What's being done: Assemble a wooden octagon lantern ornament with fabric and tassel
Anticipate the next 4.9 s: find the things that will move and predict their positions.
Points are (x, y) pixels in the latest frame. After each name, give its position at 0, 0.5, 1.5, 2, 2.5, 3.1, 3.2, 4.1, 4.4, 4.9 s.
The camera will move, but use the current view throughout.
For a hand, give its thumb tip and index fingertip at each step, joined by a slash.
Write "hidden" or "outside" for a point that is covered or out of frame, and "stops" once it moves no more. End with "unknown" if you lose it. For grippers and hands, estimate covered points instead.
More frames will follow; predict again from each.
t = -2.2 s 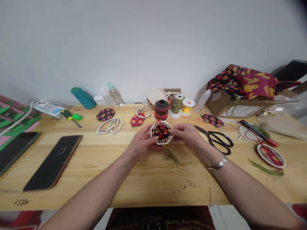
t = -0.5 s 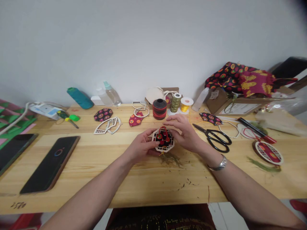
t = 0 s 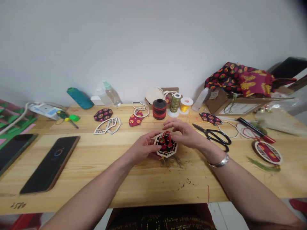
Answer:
red cord loop: (168, 137) (169, 134) (171, 131) (172, 132) (173, 133) (174, 133) (174, 133) (176, 134) (178, 136) (180, 137)
right hand: (172, 136)/(163, 131) (166, 132)/(166, 132) (165, 132)/(165, 131) (167, 129)/(167, 132) (168, 129)/(168, 130) (169, 128)/(166, 127) (170, 125)/(167, 126) (170, 130)/(170, 128) stops

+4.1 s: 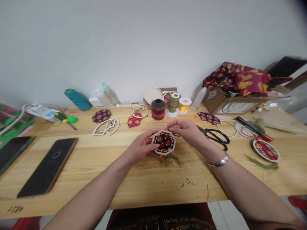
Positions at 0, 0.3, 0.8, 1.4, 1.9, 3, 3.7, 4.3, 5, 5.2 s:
right hand: (168, 130)/(168, 128) (168, 130)/(168, 131) (169, 131)/(168, 130) (171, 133)/(168, 132) (171, 130)/(169, 130) (170, 133)/(167, 134) (170, 133)/(168, 134) stops

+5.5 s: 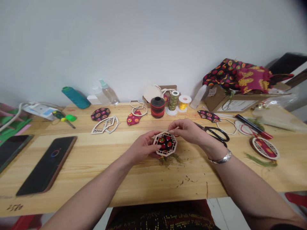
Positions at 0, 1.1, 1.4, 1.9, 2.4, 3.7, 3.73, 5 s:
wooden octagon lantern ornament with fabric and green tassel: (166, 144) (165, 143) (164, 143) (165, 143) (163, 140) stops
left hand: (163, 147)/(165, 133) (163, 145)/(163, 132) (163, 146)/(163, 133) (163, 145)/(163, 132) (162, 142)/(162, 130) stops
right hand: (169, 132)/(169, 134) (168, 131)/(165, 131) (168, 131)/(167, 131) (168, 131)/(168, 132) (169, 123)/(166, 125) (166, 129)/(166, 127) (166, 129)/(166, 127) (171, 122)/(166, 122)

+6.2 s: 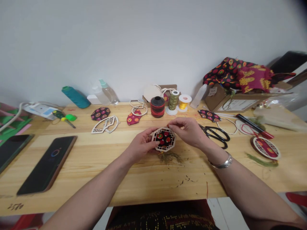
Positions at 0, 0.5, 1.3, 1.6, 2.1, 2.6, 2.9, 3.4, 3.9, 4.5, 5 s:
right hand: (170, 125)/(166, 128) (171, 119)/(165, 118) (166, 129)/(165, 124) (165, 129)/(165, 126) (167, 128)/(165, 128) (166, 128)/(165, 127) (167, 126)/(165, 127) (167, 126)/(167, 126) (168, 128)/(167, 128) (171, 118)/(165, 118) (175, 114)/(168, 115)

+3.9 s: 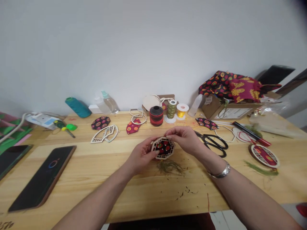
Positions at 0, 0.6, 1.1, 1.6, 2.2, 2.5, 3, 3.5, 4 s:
wooden octagon lantern ornament with fabric and green tassel: (163, 148) (162, 146) (162, 146) (160, 143) (165, 151) (161, 146) stops
red cord loop: hidden (170, 134) (170, 134) (167, 130) (171, 133) (167, 132) (165, 132) (164, 133) hidden
left hand: (161, 151)/(161, 138) (160, 149)/(160, 137) (159, 149)/(159, 135) (157, 146)/(156, 132) (161, 153)/(163, 140) (158, 148)/(157, 135) stops
right hand: (167, 137)/(165, 137) (170, 127)/(164, 127) (173, 124)/(166, 124) (169, 135)/(168, 131) (171, 127)/(168, 121) (177, 121)/(178, 131) (164, 134)/(163, 139) (165, 134)/(165, 140) (164, 132)/(165, 141)

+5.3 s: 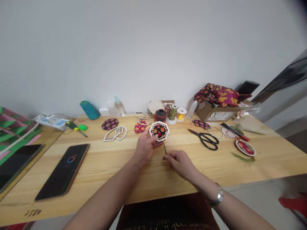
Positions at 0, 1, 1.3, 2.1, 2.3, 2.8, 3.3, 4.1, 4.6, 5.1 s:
wooden octagon lantern ornament with fabric and green tassel: (159, 132) (170, 140) (171, 141) (180, 152) (180, 152) (177, 149) (172, 143) stops
red cord loop: hidden (170, 128) (170, 128) (170, 128) (168, 128) (170, 127) (174, 116) (176, 118) stops
left hand: (161, 134)/(156, 127) (169, 142)/(166, 134) (169, 144)/(167, 135) (175, 154)/(177, 145) (175, 155)/(178, 145) (173, 152)/(175, 141) (169, 145)/(168, 136) stops
right hand: (164, 156)/(170, 167) (174, 121)/(175, 127) (173, 123)/(174, 137) (171, 131)/(171, 135) (162, 136)/(170, 137) (169, 134)/(167, 134) (174, 126)/(173, 125) (175, 125)/(173, 127) (175, 129)/(174, 131) (175, 130)/(174, 132)

